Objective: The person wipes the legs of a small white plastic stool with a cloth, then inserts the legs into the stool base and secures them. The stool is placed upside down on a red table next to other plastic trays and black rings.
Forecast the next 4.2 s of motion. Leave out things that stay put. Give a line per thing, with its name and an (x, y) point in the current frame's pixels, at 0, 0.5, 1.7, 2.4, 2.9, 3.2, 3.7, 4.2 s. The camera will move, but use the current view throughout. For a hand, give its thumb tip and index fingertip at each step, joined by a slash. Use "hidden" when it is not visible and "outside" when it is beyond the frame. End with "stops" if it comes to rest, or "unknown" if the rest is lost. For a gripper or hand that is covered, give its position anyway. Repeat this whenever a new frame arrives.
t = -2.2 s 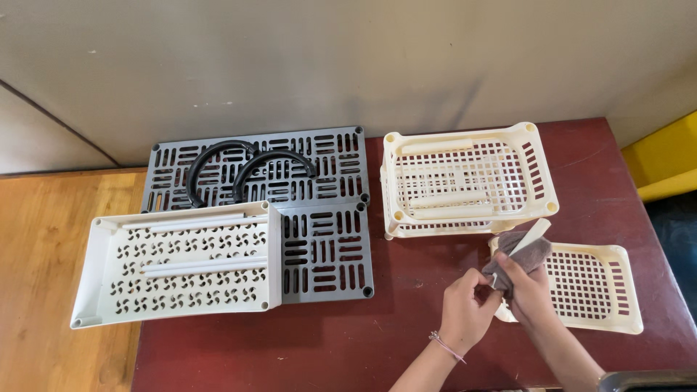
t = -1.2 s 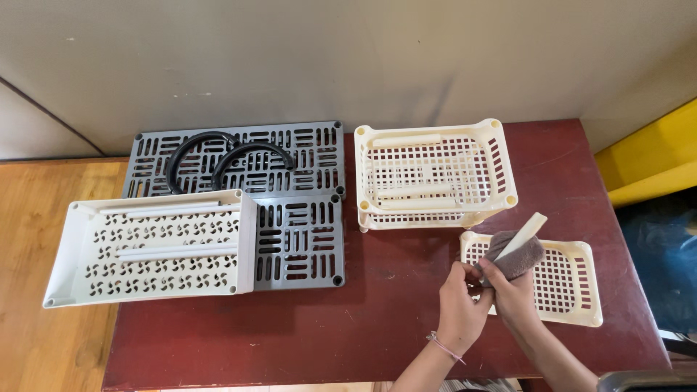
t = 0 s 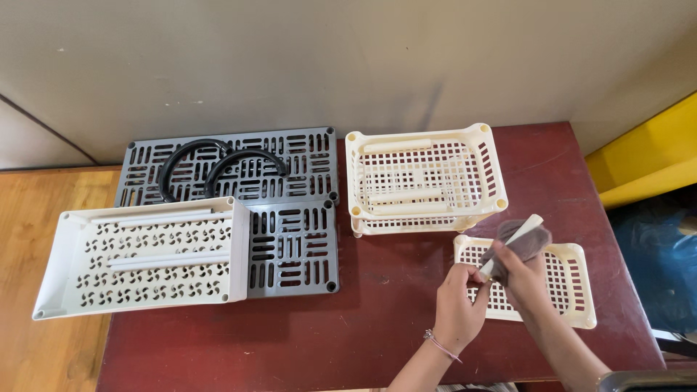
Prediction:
grey-brown cloth: (524, 240) (517, 237) (524, 230) (499, 240) (519, 235) (525, 232) (526, 232) (531, 232)
left hand: (489, 284)/(476, 278) (484, 279)/(470, 275) (486, 270)/(464, 271) (486, 270)/(466, 269) (484, 273)/(468, 271) (484, 280)/(476, 274) (487, 282)/(474, 282) (491, 276)/(468, 272)
right hand: (501, 245)/(509, 233) (495, 242)/(500, 230) (513, 229)/(509, 226) (488, 248)/(491, 234) (497, 235)/(499, 230) (503, 232)/(508, 223) (506, 230)/(508, 223) (513, 233)/(513, 226)

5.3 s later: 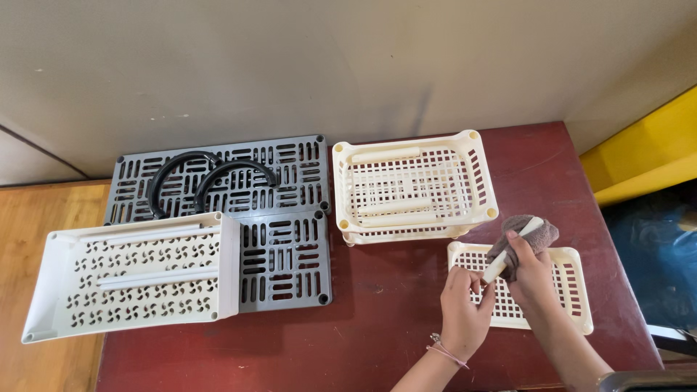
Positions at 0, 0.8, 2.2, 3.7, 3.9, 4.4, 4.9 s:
grey-brown cloth: (528, 237) (518, 242) (488, 265) (485, 261) (508, 254) hidden hidden
cream plastic tube leg: (512, 249) (491, 271) (465, 271) (455, 271) (482, 265) (538, 238) (460, 217)
cream tiered lattice stool base: (413, 186) (413, 186) (413, 186) (410, 181) (414, 182) (417, 219) (416, 243)
cream lattice tray: (522, 286) (522, 286) (522, 286) (522, 273) (540, 247) (548, 248) (549, 248)
left hand: (491, 287)/(476, 289) (492, 296)/(471, 282) (458, 278)/(451, 270) (368, 229)/(360, 221) (365, 227)/(360, 226) (363, 265)/(356, 255) (372, 284)/(350, 266)
right hand: (512, 236)/(510, 232) (516, 230)/(504, 232) (496, 281)/(510, 239) (456, 286)/(461, 262) (485, 281)/(487, 259) (531, 242)/(530, 233) (448, 236)/(457, 216)

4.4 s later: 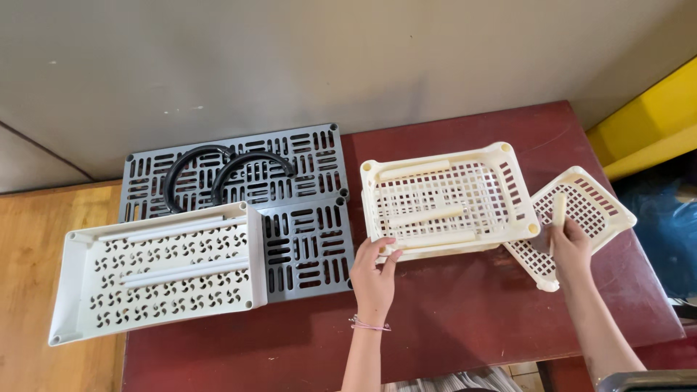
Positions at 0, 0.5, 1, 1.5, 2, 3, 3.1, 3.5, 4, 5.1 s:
cream plastic tube leg: (559, 218) (493, 197) (374, 214) (366, 190) (373, 180) (374, 176) (372, 179) (376, 181) (369, 181) (375, 180)
cream tiered lattice stool base: (446, 204) (455, 225) stops
left hand: (399, 251)/(391, 242) (417, 267)/(395, 250) (385, 203)/(376, 184) (366, 186)/(358, 165) (369, 179)/(368, 156) (372, 180)/(372, 154) (372, 180)/(372, 155) (374, 185)/(379, 162) (370, 180)/(375, 165) (392, 156)/(375, 163)
right hand: (552, 222)/(550, 213) (480, 218)/(488, 198) (433, 245)/(435, 213) (429, 240)/(433, 204) (427, 240)/(433, 204) (444, 237)/(452, 225) (454, 236)/(454, 223) (472, 241)/(472, 228) stops

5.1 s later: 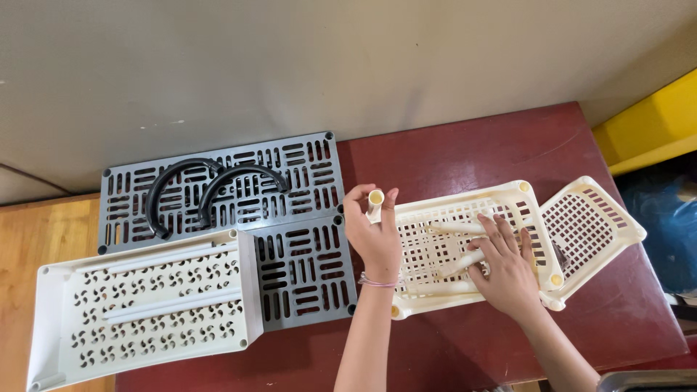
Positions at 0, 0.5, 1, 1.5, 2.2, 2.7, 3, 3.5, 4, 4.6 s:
cream plastic tube leg: (461, 228) (461, 228) (461, 228) (461, 228) (518, 231) (560, 156) (576, 160) (564, 179) (572, 173) (571, 172)
left hand: (396, 189)/(377, 195) (402, 194)/(382, 214) (377, 188)/(387, 197) (369, 203)/(351, 188) (486, 241)/(487, 226) (504, 247)/(483, 213) (502, 244)/(483, 212) stops
right hand: (473, 266)/(474, 250) (471, 266)/(473, 251) (472, 267)/(474, 249) (479, 262)/(477, 249) (517, 244)/(515, 216) (552, 150)/(556, 141) (563, 155)/(567, 145) (543, 186)/(548, 179) (544, 175)/(550, 167) (551, 179)/(548, 169)

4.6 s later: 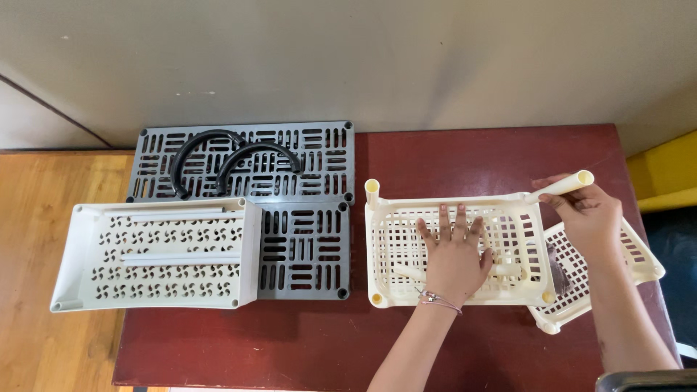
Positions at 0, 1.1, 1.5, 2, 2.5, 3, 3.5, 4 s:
cream plastic tube leg: (560, 187) (546, 186) stops
cream plastic tube leg: (498, 270) (498, 270) (450, 277) (412, 280) (357, 286) (373, 288) (380, 294) (384, 290)
left hand: (489, 250)/(477, 219) (449, 225)/(460, 220) (424, 249)/(426, 232) (402, 288)/(401, 275) (391, 307)/(369, 251) (395, 301)/(382, 264) stops
right hand: (547, 196)/(546, 185) (532, 208)/(558, 191) (476, 276)/(466, 257) (442, 274)/(444, 252) (386, 278)/(384, 255) (392, 297)/(383, 278) (380, 298)/(387, 278) (384, 296)/(386, 281)

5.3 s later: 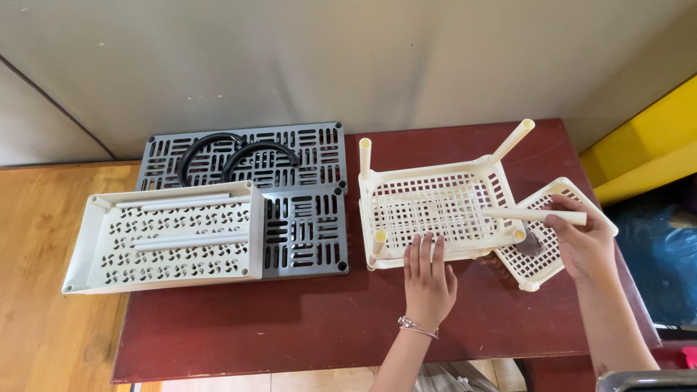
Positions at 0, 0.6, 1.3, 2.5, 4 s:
cream plastic tube leg: (533, 216) (559, 221) (558, 221) (551, 225) (543, 223)
left hand: (447, 266)/(440, 238) (445, 266)/(445, 239) (444, 271)/(441, 237) (497, 249)/(490, 224) (498, 246)/(489, 225)
right hand: (555, 219)/(560, 200) (558, 206)/(552, 215) (553, 204)/(548, 221) (545, 209)/(549, 214) (536, 230)/(533, 220)

